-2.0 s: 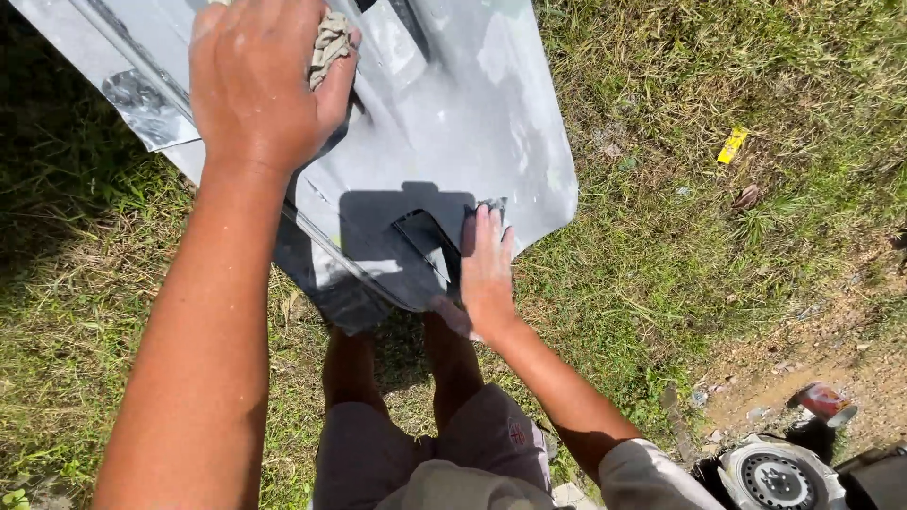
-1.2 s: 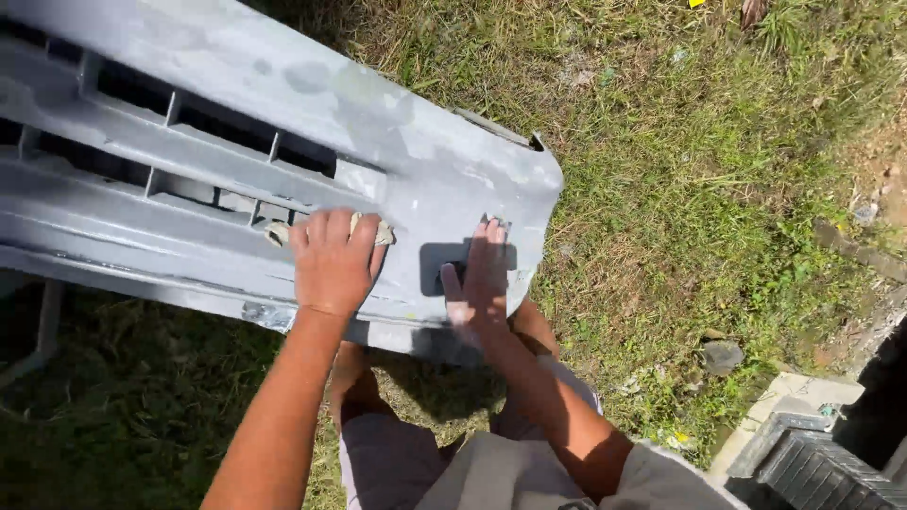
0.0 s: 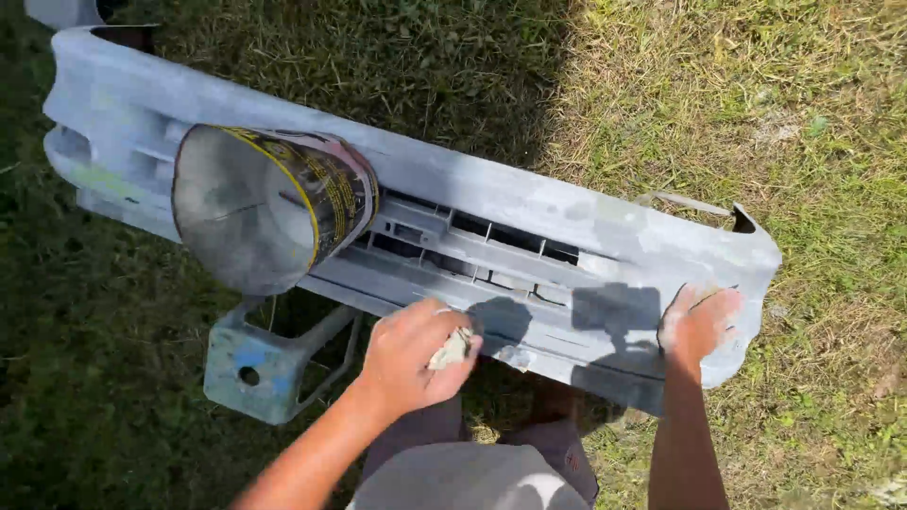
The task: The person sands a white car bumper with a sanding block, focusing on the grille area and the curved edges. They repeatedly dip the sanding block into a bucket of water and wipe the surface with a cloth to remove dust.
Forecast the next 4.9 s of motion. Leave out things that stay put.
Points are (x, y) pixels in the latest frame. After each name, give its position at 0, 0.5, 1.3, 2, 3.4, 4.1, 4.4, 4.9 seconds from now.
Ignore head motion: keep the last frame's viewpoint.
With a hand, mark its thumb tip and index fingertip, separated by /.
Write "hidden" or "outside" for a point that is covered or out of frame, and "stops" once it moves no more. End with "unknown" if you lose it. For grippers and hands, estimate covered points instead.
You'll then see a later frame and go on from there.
crumpled beige cloth: (451, 347) (478, 296) (517, 224) (660, 237) (673, 207) (666, 208) (673, 204) (663, 206)
folded tan sandpaper sheet: (690, 305) (651, 286) (729, 290) (737, 285) (692, 246) (711, 265) (718, 263) (755, 253)
left hand: (474, 342)/(475, 332) (377, 175)/(377, 171) (609, 262)/(578, 265) (650, 255)/(676, 251) (670, 215)/(691, 196) (661, 219)/(681, 198) stops
right hand: (688, 287)/(733, 287) (604, 315)/(666, 270) (688, 267)/(726, 281) (707, 267)/(734, 280) (669, 231)/(721, 252) (698, 243)/(744, 269) (702, 246)/(747, 269) (738, 240)/(758, 259)

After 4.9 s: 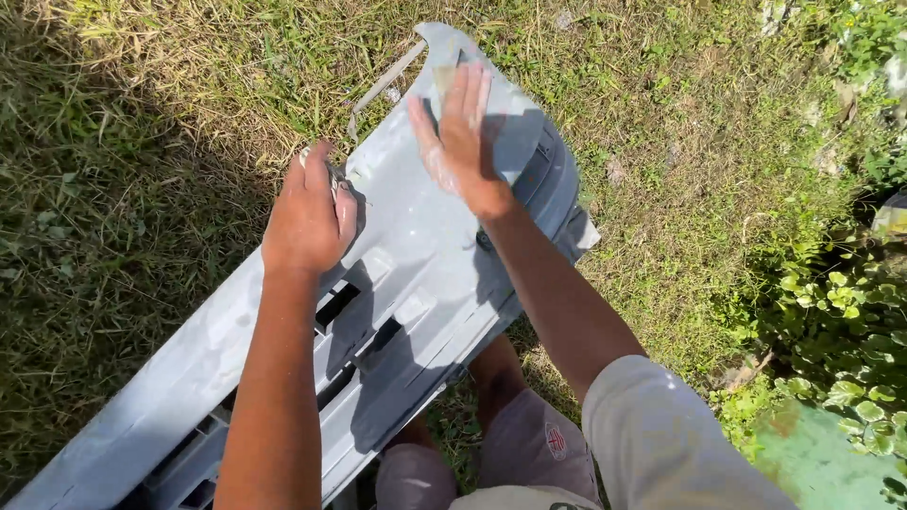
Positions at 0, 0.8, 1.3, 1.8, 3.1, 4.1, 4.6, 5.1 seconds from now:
folded tan sandpaper sheet: (452, 88) (489, 73) (497, 139) (534, 121) (554, 106) (554, 72) (484, 93) (443, 182)
left hand: (340, 191)/(330, 148) (342, 189)/(329, 149) (346, 188)/(332, 146) (344, 187)/(333, 147) (344, 191)/(335, 150) (347, 196)/(332, 154) (345, 194)/(330, 151) (350, 196)/(350, 159)
right hand: (419, 108)/(466, 79) (436, 88)/(483, 59) (442, 179)/(490, 126) (481, 133)/(521, 109) (509, 127)/(531, 97) (501, 98)/(521, 77) (421, 162)/(466, 100) (409, 250)/(417, 197)

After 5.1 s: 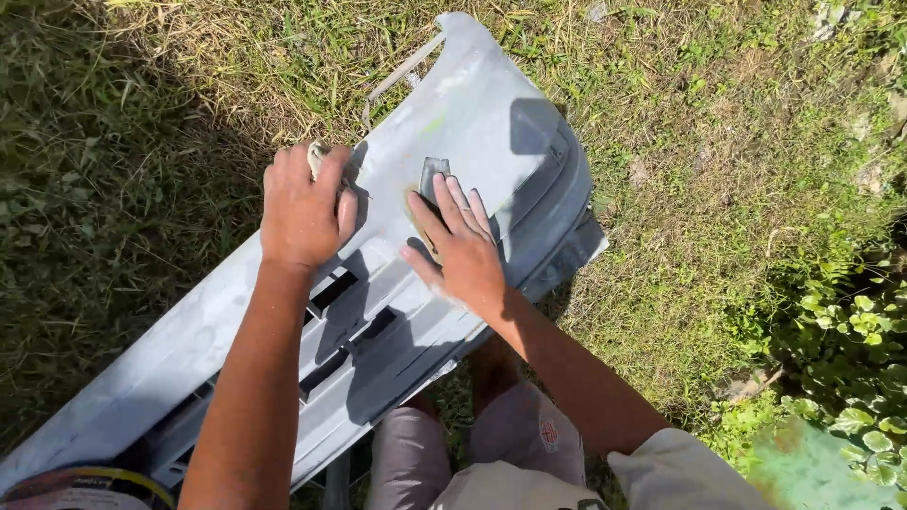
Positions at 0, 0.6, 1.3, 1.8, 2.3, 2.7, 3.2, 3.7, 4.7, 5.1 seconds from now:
crumpled beige cloth: (317, 156) (403, 226) (462, 294) (567, 266) (571, 192) (582, 192) (581, 188) (575, 184) (570, 188) (563, 193)
folded tan sandpaper sheet: (431, 194) (432, 230) (455, 233) (457, 217) (452, 220) (454, 235) (452, 239) (449, 229) (443, 229) (489, 168)
left hand: (345, 196)/(347, 159) (410, 249)/(420, 233) (477, 297)/(438, 236) (524, 239)/(481, 189) (499, 248)/(499, 198) (493, 255)/(501, 208) (483, 260)/(499, 214) (494, 275)/(501, 222) (466, 279)/(471, 218) (501, 221)/(515, 154)
right hand: (400, 254)/(412, 201) (450, 252)/(461, 252) (528, 236)/(538, 233) (565, 253)/(565, 236) (556, 174)/(559, 178) (576, 181)/(569, 175) (577, 170)/(572, 175) (577, 169)/(573, 177) (579, 172)/(569, 179) (572, 172)/(569, 182)

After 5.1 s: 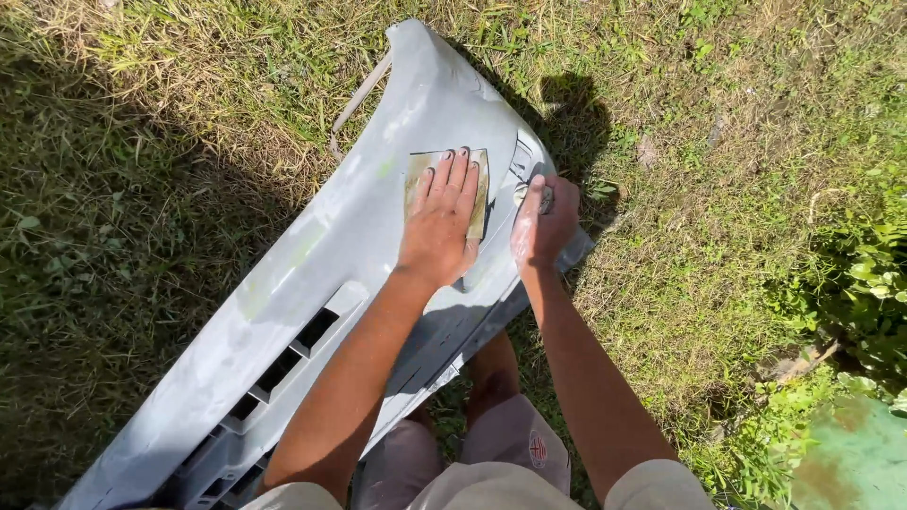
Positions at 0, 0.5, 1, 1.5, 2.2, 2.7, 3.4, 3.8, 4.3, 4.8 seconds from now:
folded tan sandpaper sheet: (448, 191) (475, 160) (467, 183) (436, 235) (473, 175) (464, 169) (360, 274) (362, 248) (293, 310) (276, 325)
left hand: (468, 241)/(472, 175) (499, 207)/(506, 166) (488, 227)/(501, 179) (466, 263)/(477, 214) (495, 206)/(504, 163) (485, 209)/(494, 167) (392, 293)/(398, 245) (388, 275)/(399, 222) (328, 329)/(334, 277) (302, 359)/(307, 308)

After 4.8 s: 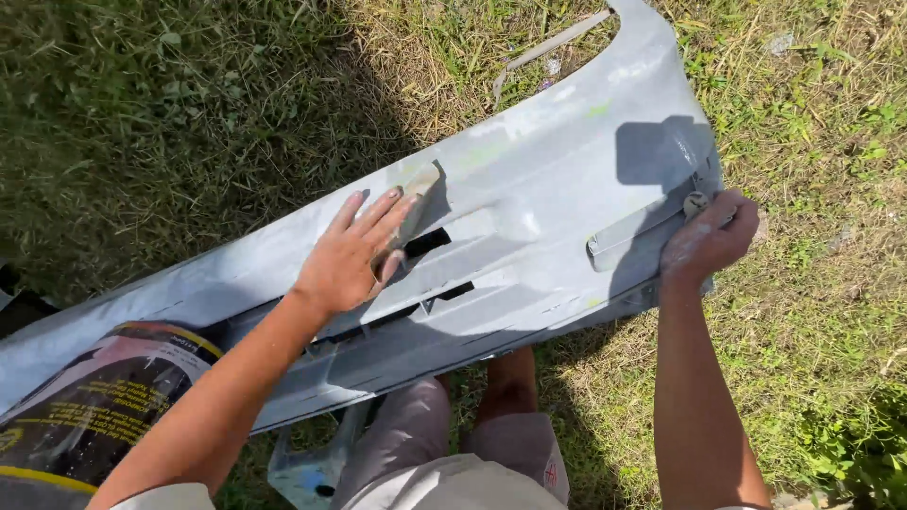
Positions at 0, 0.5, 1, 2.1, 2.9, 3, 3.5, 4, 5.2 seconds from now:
crumpled beige cloth: (699, 205) (689, 197) (691, 195) (689, 191) (704, 210) (706, 199) (706, 197) (705, 199) (726, 199)
folded tan sandpaper sheet: (398, 213) (326, 267) (356, 239) (391, 209) (614, 119) (530, 154) (568, 136) (563, 147) (576, 148)
left hand: (402, 259)/(438, 209) (349, 310)/(327, 224) (388, 266)/(407, 209) (434, 241)/(462, 196) (617, 173)/(650, 121) (548, 203)/(587, 157) (580, 191)/(615, 141) (576, 196)/(610, 146) (571, 204)/(606, 161)
right hand: (731, 188)/(709, 196) (724, 189)/(709, 194) (715, 188)/(708, 184) (720, 183)/(700, 195) (721, 188)/(710, 194) (722, 187)/(707, 193) (714, 186)/(708, 192) (722, 185)/(709, 193) (733, 183)/(726, 189)

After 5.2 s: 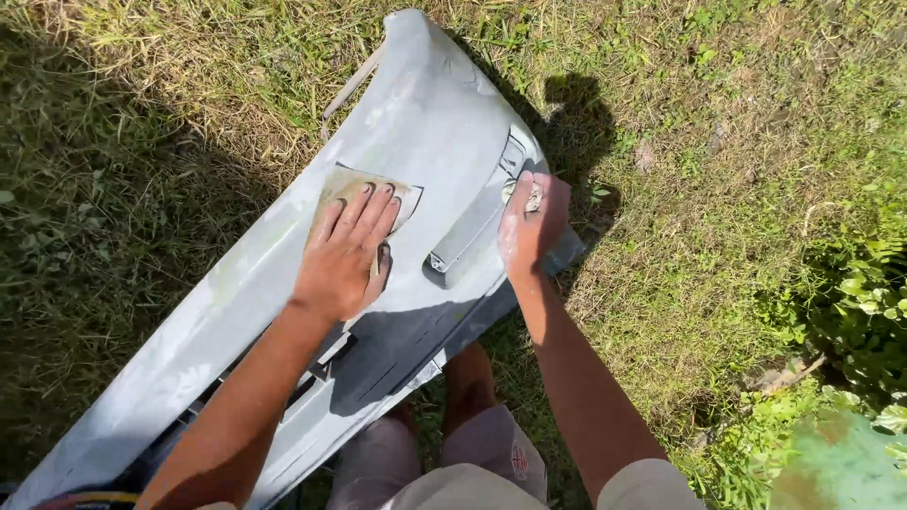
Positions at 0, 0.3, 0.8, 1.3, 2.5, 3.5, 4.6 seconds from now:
crumpled beige cloth: (527, 195) (519, 204) (526, 209) (523, 212) (516, 198) (506, 202) (517, 204)
folded tan sandpaper sheet: (366, 211) (416, 151) (407, 153) (409, 161) (408, 214) (363, 249) (410, 141)
left hand: (386, 260)/(398, 211) (434, 205)/(441, 159) (424, 202)/(426, 152) (424, 210)/(430, 156) (415, 271)/(432, 231) (379, 282)/(383, 234) (418, 188)/(420, 130)
right hand: (523, 182)/(527, 185) (522, 179)/(526, 185) (522, 184)/(519, 189) (525, 182)/(519, 199) (512, 179)/(507, 189) (521, 187)/(515, 191) (528, 172)/(517, 174)

